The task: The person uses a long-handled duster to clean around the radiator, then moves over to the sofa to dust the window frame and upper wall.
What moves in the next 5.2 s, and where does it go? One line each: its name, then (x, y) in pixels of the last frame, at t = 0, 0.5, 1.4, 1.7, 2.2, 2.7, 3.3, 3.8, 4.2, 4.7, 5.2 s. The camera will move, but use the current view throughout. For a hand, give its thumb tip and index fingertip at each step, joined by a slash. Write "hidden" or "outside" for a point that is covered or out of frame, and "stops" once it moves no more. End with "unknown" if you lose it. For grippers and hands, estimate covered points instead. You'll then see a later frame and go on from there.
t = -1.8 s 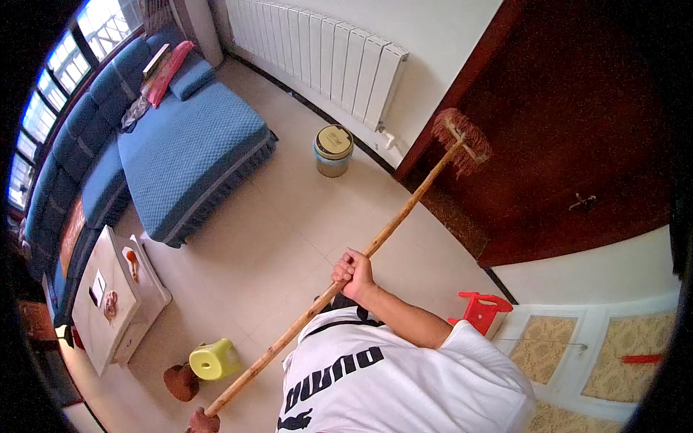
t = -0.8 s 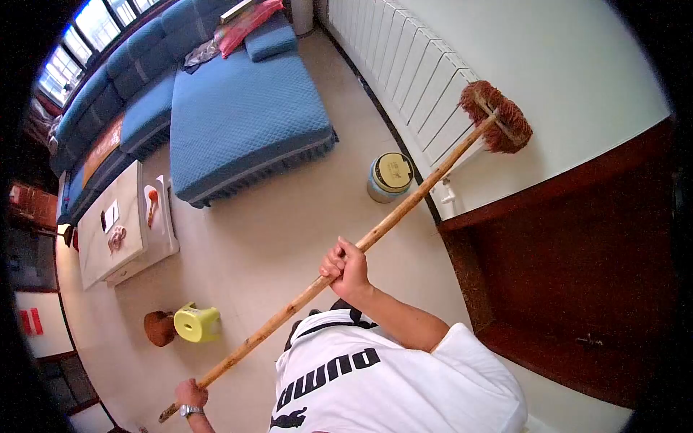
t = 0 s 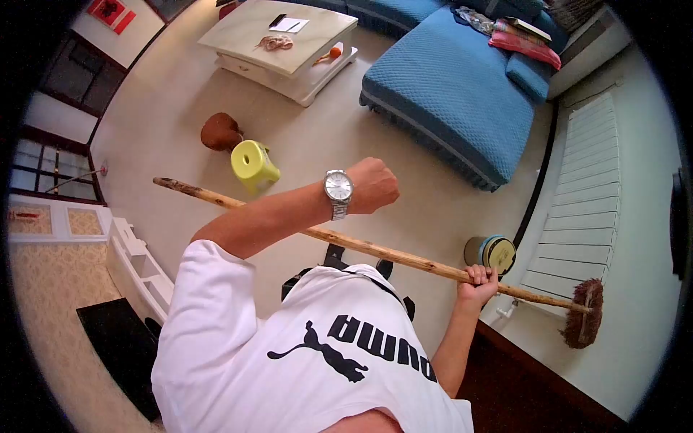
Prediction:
long wooden-handled mop duster with reddish-brown head: (406, 259) (407, 258) (425, 267) (417, 264) (435, 271) (455, 276) (453, 272) (461, 263) (456, 269) (455, 275) (457, 252)
left hand: (377, 195)/(370, 197) (376, 214)/(363, 211) (459, 428)/(458, 412) (483, 418)/(458, 398) (355, 241)/(340, 221) (283, 229)/(274, 219) (255, 238)/(248, 232) (300, 265)/(293, 260) (303, 277)/(295, 272) (279, 262)/(270, 255) (314, 224)/(306, 212)
right hand: (497, 267)/(490, 275) (500, 266)/(493, 275) (501, 268)/(494, 277) (500, 268)/(495, 277) (502, 270)/(496, 278) (491, 265)/(485, 274) (473, 262)/(469, 267) (481, 252)/(478, 255) (470, 258)/(468, 260) (461, 269)/(459, 269) (469, 248)/(467, 250)

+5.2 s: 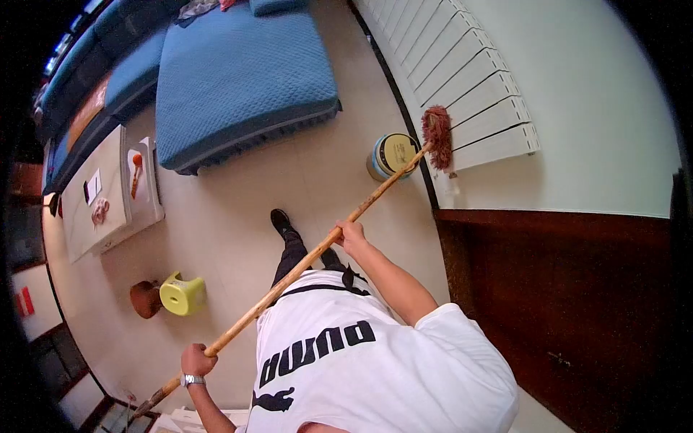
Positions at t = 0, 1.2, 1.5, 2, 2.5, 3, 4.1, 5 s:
long wooden-handled mop duster with reddish-brown head: (323, 247) (296, 163) (289, 137) (299, 145) (274, 137) (295, 142) (301, 177) (297, 102)
left hand: (213, 355)/(204, 352) (98, 253)/(85, 247) (69, 214)/(50, 208) (88, 216)/(78, 199) (56, 227)/(40, 222) (104, 226)/(91, 216) (141, 269)/(137, 268) (116, 175)/(107, 175)
right hand: (336, 222)/(337, 225) (310, 168)/(308, 173) (294, 151)/(292, 156) (325, 153)/(325, 158) (284, 149)/(281, 153) (324, 143)/(324, 146) (281, 152)/(275, 158) (312, 103)/(310, 106)

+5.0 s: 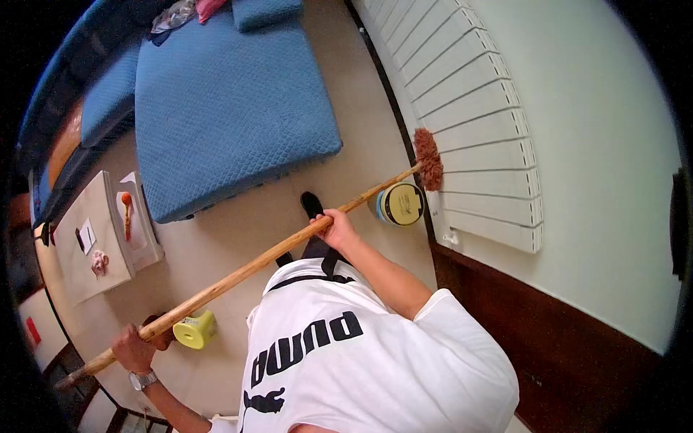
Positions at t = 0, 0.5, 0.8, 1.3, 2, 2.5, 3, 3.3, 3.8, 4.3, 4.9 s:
long wooden-handled mop duster with reddish-brown head: (312, 229) (306, 202) (287, 197) (263, 188) (266, 146) (274, 122) (259, 111) (258, 110) (285, 152) (309, 214) (284, 184)
left hand: (144, 332)/(137, 338) (148, 305)/(143, 312) (134, 297)/(129, 302) (133, 274)/(130, 272) (112, 261)/(106, 259) (132, 290)/(126, 288) (104, 267)/(98, 268) (96, 249)/(90, 250) (97, 241)/(90, 242) (114, 200)/(107, 200) (123, 234)/(119, 235)
right hand: (325, 210)/(322, 213) (323, 184)/(322, 186) (297, 183)/(296, 185) (255, 168)/(254, 169) (267, 130)/(266, 134) (238, 110)/(231, 120) (238, 92)/(227, 102) (249, 82)/(238, 93) (272, 132)/(262, 141) (337, 206)/(332, 208) (290, 164)/(286, 169)

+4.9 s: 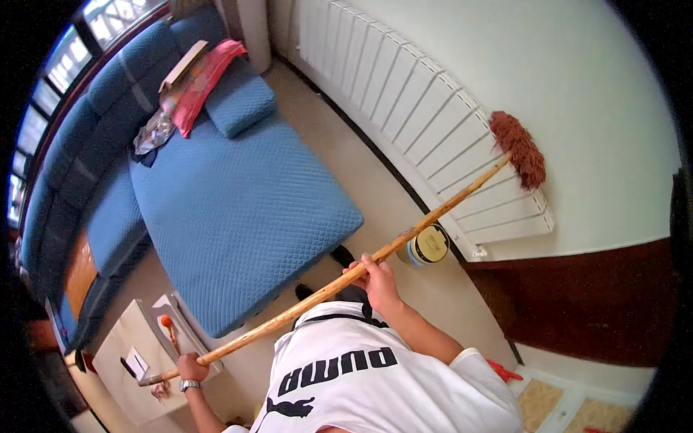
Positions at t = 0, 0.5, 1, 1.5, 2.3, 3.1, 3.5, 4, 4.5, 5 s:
long wooden-handled mop duster with reddish-brown head: (357, 272) (349, 205) (339, 185) (338, 171) (352, 99) (343, 103) (312, 73) (309, 60) (298, 57) (266, 31)
left hand: (204, 360)/(199, 361) (265, 388)/(260, 390) (317, 391)/(310, 397) (323, 360)/(322, 367) (418, 256)/(420, 263) (416, 251)/(420, 255) (377, 153)/(381, 153) (351, 73)/(351, 66) (322, 58)/(320, 54) (268, 15)/(265, 12)
right hand: (366, 256)/(362, 261) (346, 203)/(343, 212) (339, 181)/(341, 194) (332, 156)/(334, 165) (348, 77)/(350, 81) (334, 95)/(335, 96) (303, 77)/(304, 78) (299, 83)/(301, 83) (293, 80)/(293, 79) (265, 53)/(267, 53)

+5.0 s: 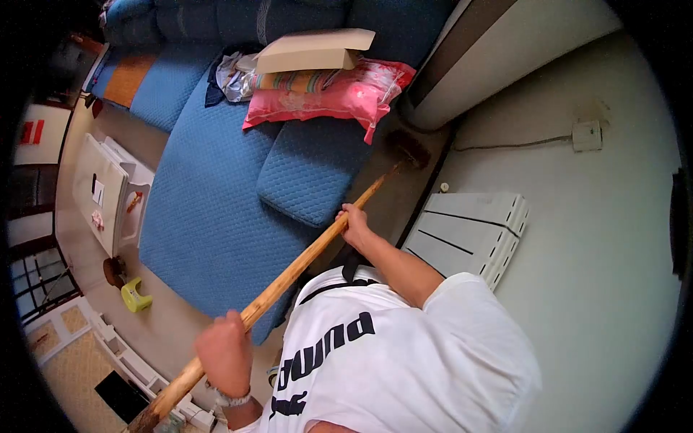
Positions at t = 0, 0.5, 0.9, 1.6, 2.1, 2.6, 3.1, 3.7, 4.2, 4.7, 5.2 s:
long wooden-handled mop duster with reddish-brown head: (336, 227) (344, 206) (355, 186) (342, 198) (336, 204) (342, 225) (322, 228) (326, 236) (327, 232) (327, 237) (350, 226)
left hand: (240, 332)/(232, 334) (237, 329)/(216, 333) (196, 355)/(190, 363) (215, 386)/(211, 385) (213, 388)/(211, 396) (245, 397)/(243, 399) (220, 383)/(216, 385) (223, 395)/(221, 396) (225, 393)/(224, 394) (222, 396)/(219, 396) (233, 364)/(227, 367)
right hand: (341, 207)/(342, 210) (346, 192)/(347, 193) (359, 167)/(361, 169) (341, 184)/(344, 188) (331, 188)/(335, 193) (334, 216)/(335, 217) (324, 206)/(326, 208) (315, 233)/(318, 235) (322, 221)/(324, 224) (317, 233)/(318, 236) (355, 209)/(356, 210)

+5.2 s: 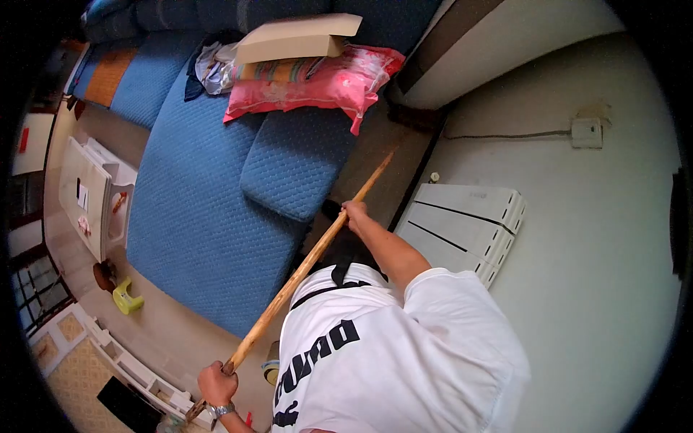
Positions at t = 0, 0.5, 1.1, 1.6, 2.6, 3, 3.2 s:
long wooden-handled mop duster with reddish-brown head: (339, 223) (353, 217) (351, 225) (355, 220) (342, 234) (342, 234) (349, 232)
left hand: (228, 372)/(223, 375) (239, 350)/(232, 352) (234, 356)/(229, 356) (239, 349)/(234, 348) (213, 364)/(209, 363) (221, 363)/(215, 362) (222, 358)/(216, 356)
right hand: (343, 203)/(345, 204) (358, 197)/(359, 199) (349, 212)/(352, 214) (353, 204)/(354, 207) (318, 245)/(319, 248) (322, 236)/(323, 239) (326, 238)/(329, 241)

